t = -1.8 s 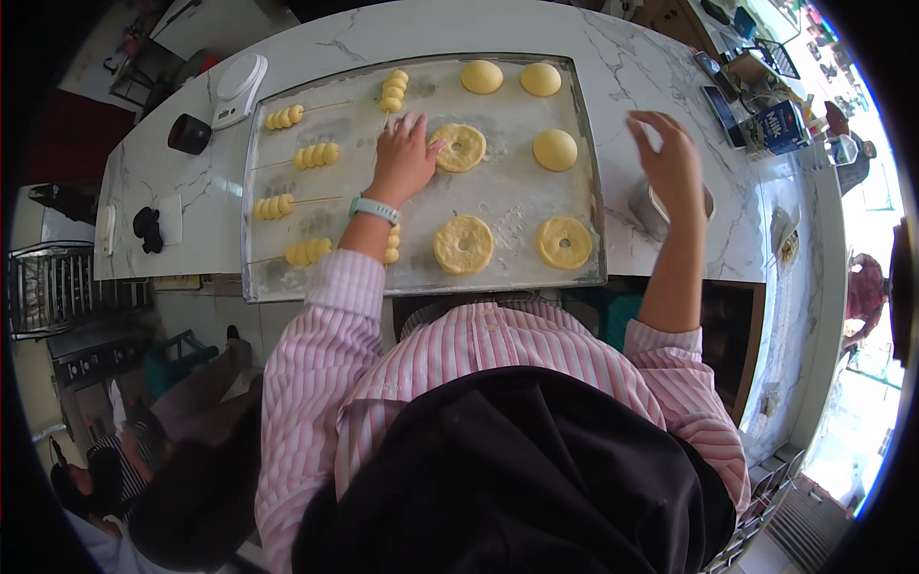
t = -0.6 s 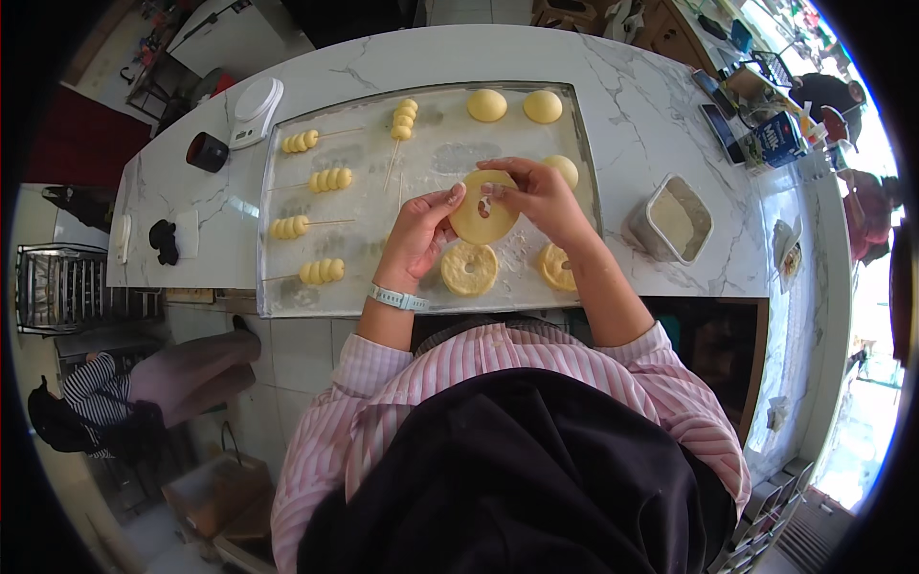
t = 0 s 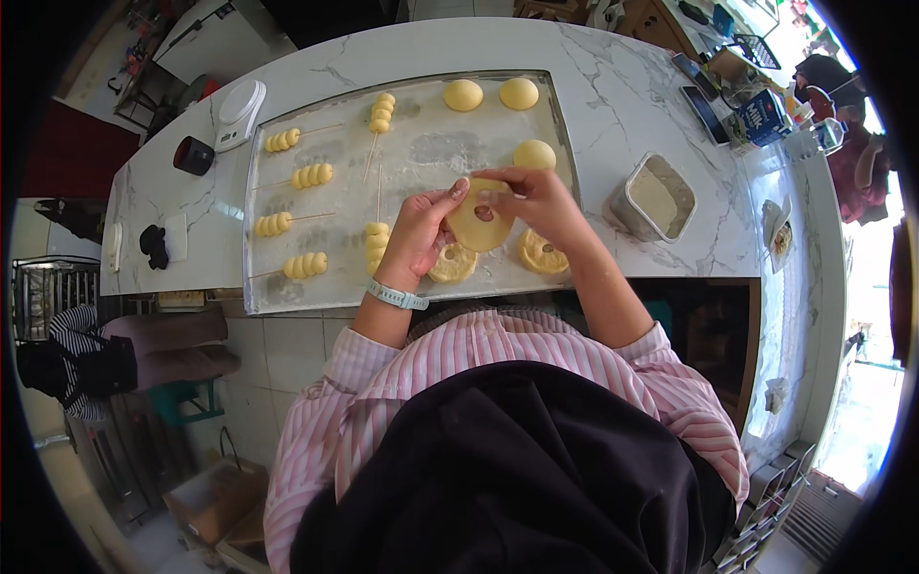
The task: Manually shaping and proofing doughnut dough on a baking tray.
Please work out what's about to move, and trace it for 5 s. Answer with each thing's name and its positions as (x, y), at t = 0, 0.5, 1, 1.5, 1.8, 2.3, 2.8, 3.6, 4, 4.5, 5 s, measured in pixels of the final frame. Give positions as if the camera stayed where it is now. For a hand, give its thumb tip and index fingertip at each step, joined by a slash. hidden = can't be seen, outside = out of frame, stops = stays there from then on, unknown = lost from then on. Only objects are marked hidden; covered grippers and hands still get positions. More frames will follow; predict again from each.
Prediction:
ring-shaped doughnut dough: (481, 214) (482, 217) (470, 214) (481, 229) (486, 231) (496, 240) (491, 236) (481, 223) (477, 224) (463, 202) (449, 191)
left hand: (459, 181)/(471, 190) (458, 186)/(469, 194) (455, 187)/(465, 193) (465, 198)/(477, 200) (475, 200)/(483, 199) (499, 213)/(498, 211) (488, 205)/(491, 202) (463, 195)/(475, 196) (462, 198)/(473, 198) (412, 174)/(426, 163) (425, 189)/(407, 165)
right hand: (488, 199)/(481, 174) (492, 198)/(486, 182) (492, 203)/(485, 185) (493, 211)/(487, 187) (499, 211)/(489, 187) (501, 237)/(476, 209) (504, 218)/(485, 187) (497, 214)/(485, 191) (490, 210)/(483, 183) (465, 197)/(454, 191) (454, 183)/(443, 181)

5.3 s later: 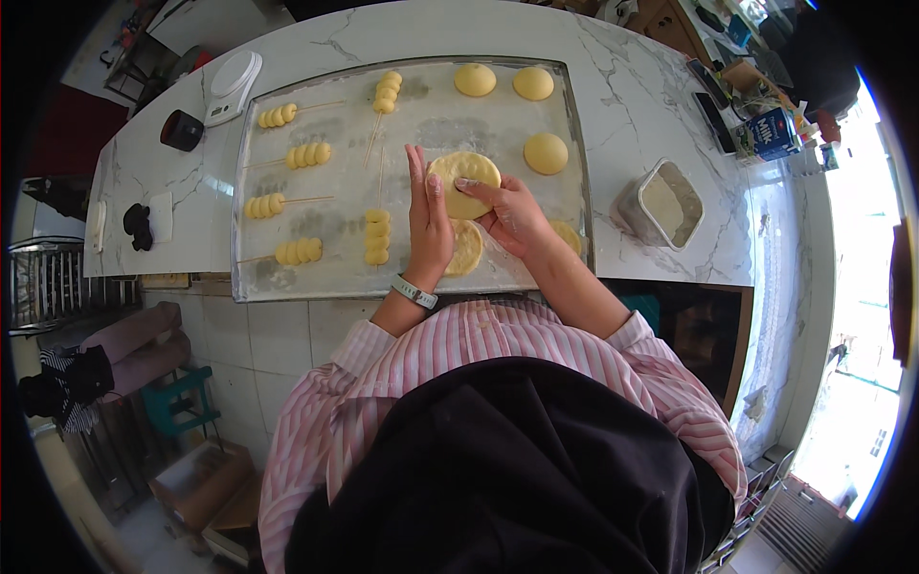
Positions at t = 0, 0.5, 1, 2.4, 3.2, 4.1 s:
ring-shaped doughnut dough: (464, 185) (464, 194) (466, 191) (447, 148) stops
left hand: (432, 174)/(412, 144) (431, 167)/(427, 139) (436, 176)/(451, 177) (396, 187)/(406, 184) (466, 189)/(454, 149) (421, 160)/(460, 154)
right hand: (467, 176)/(456, 173) (462, 184)/(453, 180) (468, 183)/(459, 174) (462, 138)/(456, 118) (661, 206)/(658, 203) (516, 176)/(528, 138)

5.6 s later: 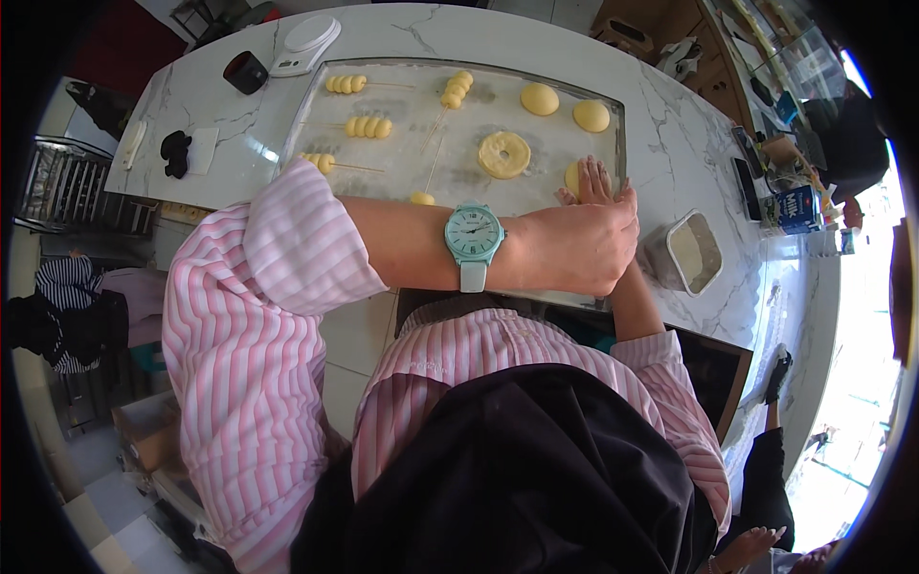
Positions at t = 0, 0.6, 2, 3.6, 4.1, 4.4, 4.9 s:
left hand: (592, 249)/(609, 222) (604, 267)/(626, 237) (481, 231)/(482, 211) (469, 233)/(459, 198) (479, 229)/(471, 199) (567, 184)/(567, 191) (572, 170)/(573, 171)
right hand: (566, 188)/(589, 153) (570, 181)/(593, 152) (576, 192)/(595, 162) (595, 195)/(589, 184) (575, 199)/(588, 182) (574, 191)/(580, 173) (562, 213)/(582, 181)

